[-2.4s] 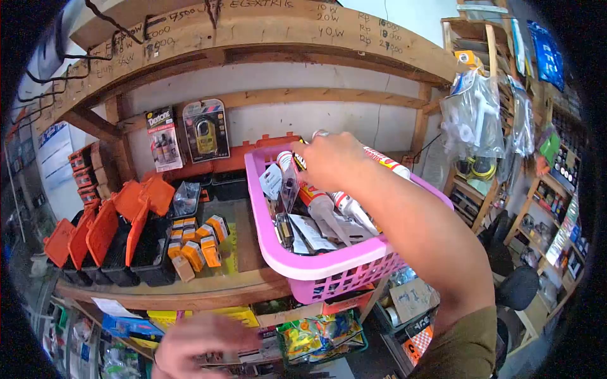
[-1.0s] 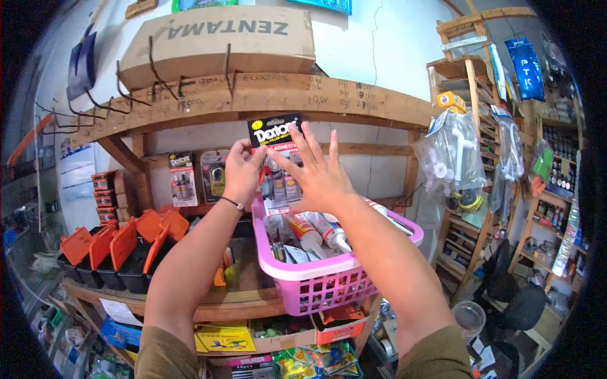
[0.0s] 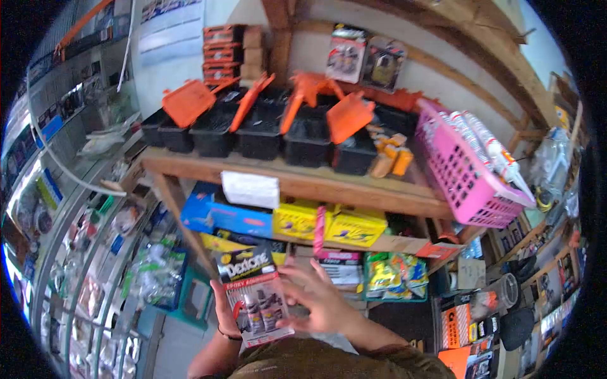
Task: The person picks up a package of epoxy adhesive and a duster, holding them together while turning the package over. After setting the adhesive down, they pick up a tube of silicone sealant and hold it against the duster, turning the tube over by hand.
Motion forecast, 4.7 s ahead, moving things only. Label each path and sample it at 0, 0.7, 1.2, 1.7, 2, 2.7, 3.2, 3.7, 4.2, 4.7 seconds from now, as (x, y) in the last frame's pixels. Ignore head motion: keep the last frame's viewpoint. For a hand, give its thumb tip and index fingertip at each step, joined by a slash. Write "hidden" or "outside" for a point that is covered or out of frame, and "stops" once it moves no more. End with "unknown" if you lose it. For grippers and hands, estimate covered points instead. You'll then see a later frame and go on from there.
Dextone epoxy adhesive package: (254, 297) (212, 306) (250, 335) (291, 335) (280, 336) (294, 319) (315, 326) (297, 358) (300, 356) (308, 337)
dark feather duster with pink handle: (321, 220) (312, 217) (321, 263) (364, 315) (320, 338) (306, 357) (316, 354) (331, 356) (335, 353) (361, 338)
left hand: (205, 279)/(257, 267) (183, 289)/(226, 292) (216, 322)/(259, 315) (258, 330)/(292, 313) (262, 327)/(291, 311) (268, 323)/(290, 304) (285, 337)/(305, 314) (284, 346)/(313, 320) (272, 352)/(300, 325) (271, 335)/(299, 310)
right hand: (281, 323)/(275, 283) (323, 217)/(335, 232) (338, 316)/(334, 319) (373, 354)/(370, 363) (354, 366)/(360, 371) (358, 369)/(359, 370) (360, 373)/(368, 373) (364, 376)/(365, 375) (364, 377)/(370, 376) (373, 366)/(378, 370)

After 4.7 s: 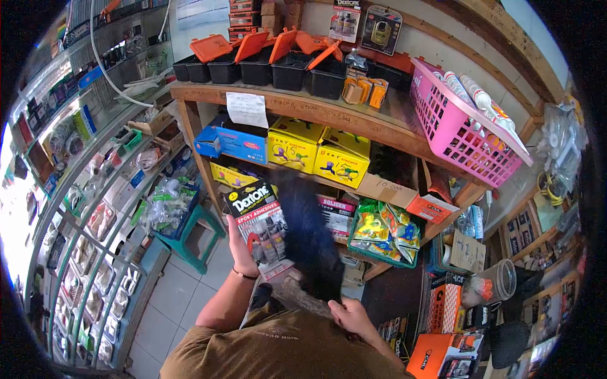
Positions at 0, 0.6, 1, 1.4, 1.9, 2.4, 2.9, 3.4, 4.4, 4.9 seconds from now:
Dextone epoxy adhesive package: (262, 231) (274, 218) (265, 231) (278, 228) (294, 228) (228, 230) (199, 243) (209, 248) (237, 240) (335, 246)
dark feather duster with pink handle: (309, 242) (276, 262) (309, 247) (265, 268) (283, 266) (275, 254) (251, 273) (251, 273) (266, 265) (312, 271)
left hand: (228, 215)/(260, 202) (242, 211)/(276, 203) (234, 214)/(265, 204) (246, 215)/(289, 209) (254, 220)/(290, 209) (200, 203)/(242, 197) (182, 216)/(210, 213) (186, 225)/(219, 222) (222, 218)/(247, 216) (304, 220)/(336, 226)
right hand: (330, 302)/(337, 313) (322, 318)/(334, 321) (323, 310)/(326, 320) (315, 324)/(320, 324) (318, 328)/(321, 336) (276, 328)/(279, 340) (237, 341)/(236, 347) (235, 341)/(237, 347) (266, 337)/(267, 343) (328, 339)/(326, 341)

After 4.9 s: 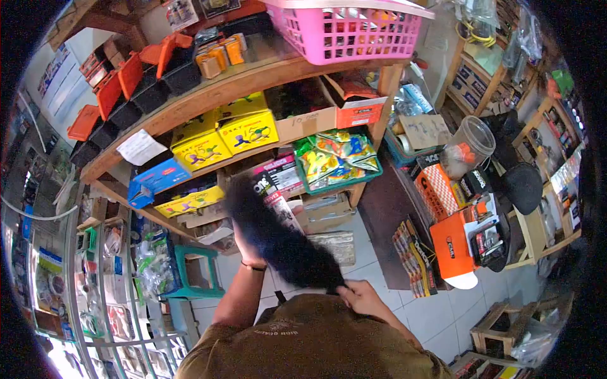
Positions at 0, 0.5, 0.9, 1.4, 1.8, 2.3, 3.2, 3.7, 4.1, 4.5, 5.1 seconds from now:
Dextone epoxy adhesive package: (278, 210) (311, 204) (297, 211) (305, 204) (308, 194) (301, 200) (307, 198) (310, 201) (301, 210) (309, 198) (311, 200)
dark feather duster with pink handle: (282, 242) (313, 245) (336, 211) (349, 205) (307, 244) (321, 222) (306, 238) (309, 242) (340, 211) (312, 235) (316, 233)
left hand: (234, 208)/(267, 192) (286, 200)/(322, 192) (266, 199)/(302, 180) (270, 195)/(300, 179) (287, 185)/(318, 173) (278, 187)/(315, 170) (281, 190)/(314, 177) (281, 194)/(314, 183) (268, 198)/(301, 181) (275, 195)/(309, 182) (279, 197)/(313, 186)
right hand: (338, 291)/(338, 293) (374, 278)/(380, 280) (374, 268)/(379, 272) (373, 268)/(375, 276) (370, 276)/(375, 282) (370, 270)/(374, 279) (366, 280)/(370, 284) (366, 281)/(373, 285) (369, 276)/(374, 286) (363, 282)/(367, 288) (368, 278)/(373, 287)

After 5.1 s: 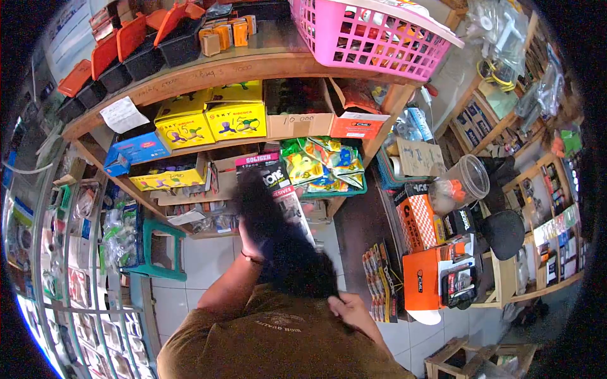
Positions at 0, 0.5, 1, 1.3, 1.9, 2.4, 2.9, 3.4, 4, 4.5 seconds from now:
Dextone epoxy adhesive package: (285, 208) (289, 206) (262, 217) (289, 203) (287, 201) (287, 201) (262, 212) (263, 209) (259, 212) (258, 217)
dark feather duster with pink handle: (285, 242) (281, 239) (298, 231) (287, 234) (276, 244) (275, 242) (303, 223) (307, 216) (302, 216) (294, 225)
left hand: (251, 199)/(290, 194) (247, 195)/(290, 187) (248, 188)/(290, 179) (253, 189)/(290, 179) (253, 183)/(298, 175) (247, 184)/(291, 176) (232, 191)/(270, 177) (236, 187)/(268, 175) (234, 186)/(279, 170) (237, 191)/(280, 178)
right hand: (329, 299)/(332, 308) (325, 302)/(330, 309) (329, 298)/(334, 311) (329, 296)/(334, 309) (330, 299)/(334, 307) (329, 299)/(330, 304) (330, 291)/(335, 302) (332, 285)/(334, 298) (327, 292)/(331, 302) (327, 295)/(330, 304)

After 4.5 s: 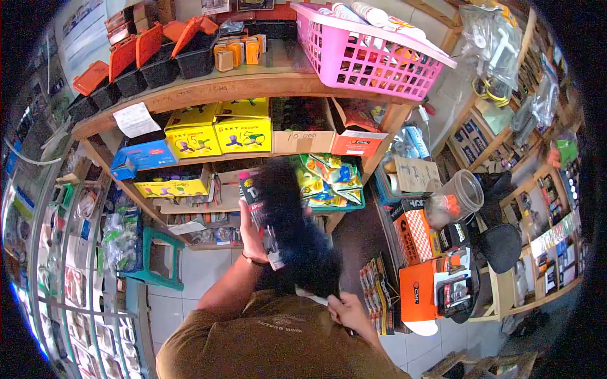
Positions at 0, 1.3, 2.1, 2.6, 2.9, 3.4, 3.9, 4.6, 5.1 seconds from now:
Dextone epoxy adhesive package: (264, 224) (275, 214) (276, 211) (263, 220) (254, 220) (273, 213) (264, 218) (270, 204) (281, 192)
dark feather duster with pink handle: (296, 235) (263, 256) (268, 255) (300, 230) (288, 238) (320, 223) (306, 226) (256, 255) (278, 232)
left hand: (245, 199)/(285, 189) (246, 201)/(282, 194) (250, 196)/(278, 188) (239, 197)/(274, 184) (239, 195)/(280, 182) (239, 196)/(274, 187) (233, 199)/(268, 188) (235, 190)/(280, 180) (244, 182)/(278, 172)
right hand: (326, 302)/(328, 311) (318, 306)/(324, 315) (323, 304)/(327, 313) (327, 297)/(329, 308) (325, 301)/(329, 306) (332, 295)/(330, 303) (331, 297)/(332, 307) (321, 298)/(328, 308) (325, 288)/(329, 297)

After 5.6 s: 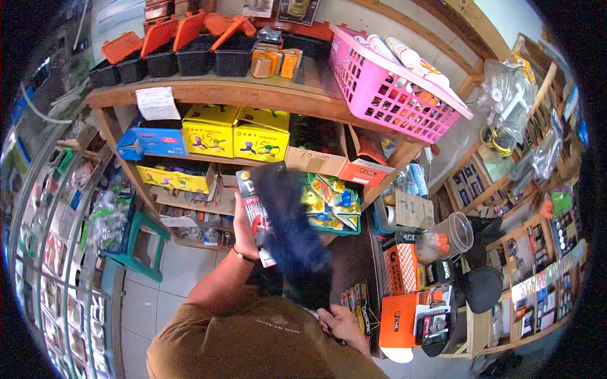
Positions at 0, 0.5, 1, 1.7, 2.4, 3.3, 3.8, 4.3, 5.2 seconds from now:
Dextone epoxy adhesive package: (256, 218) (236, 237) (146, 224) (85, 252) (89, 267) (94, 255) (91, 266) (79, 269) (72, 281)
dark feather duster with pink handle: (292, 239) (285, 250) (214, 231) (116, 289) (143, 272) (139, 283) (146, 276) (124, 276) (122, 284)
left hand: (240, 189)/(277, 178) (206, 212)/(246, 201) (123, 200)/(145, 193) (71, 237)/(92, 229) (77, 250)/(84, 244) (77, 246)/(95, 237) (75, 245)/(90, 233) (66, 249)/(78, 239) (59, 264)/(72, 248)
right hand: (318, 311)/(321, 321) (309, 325)/(309, 335) (226, 322)/(234, 335) (143, 350)/(152, 360) (158, 355)/(170, 366) (166, 354)/(173, 363) (160, 349)/(169, 359) (148, 345)/(156, 358) (154, 349)/(166, 361)

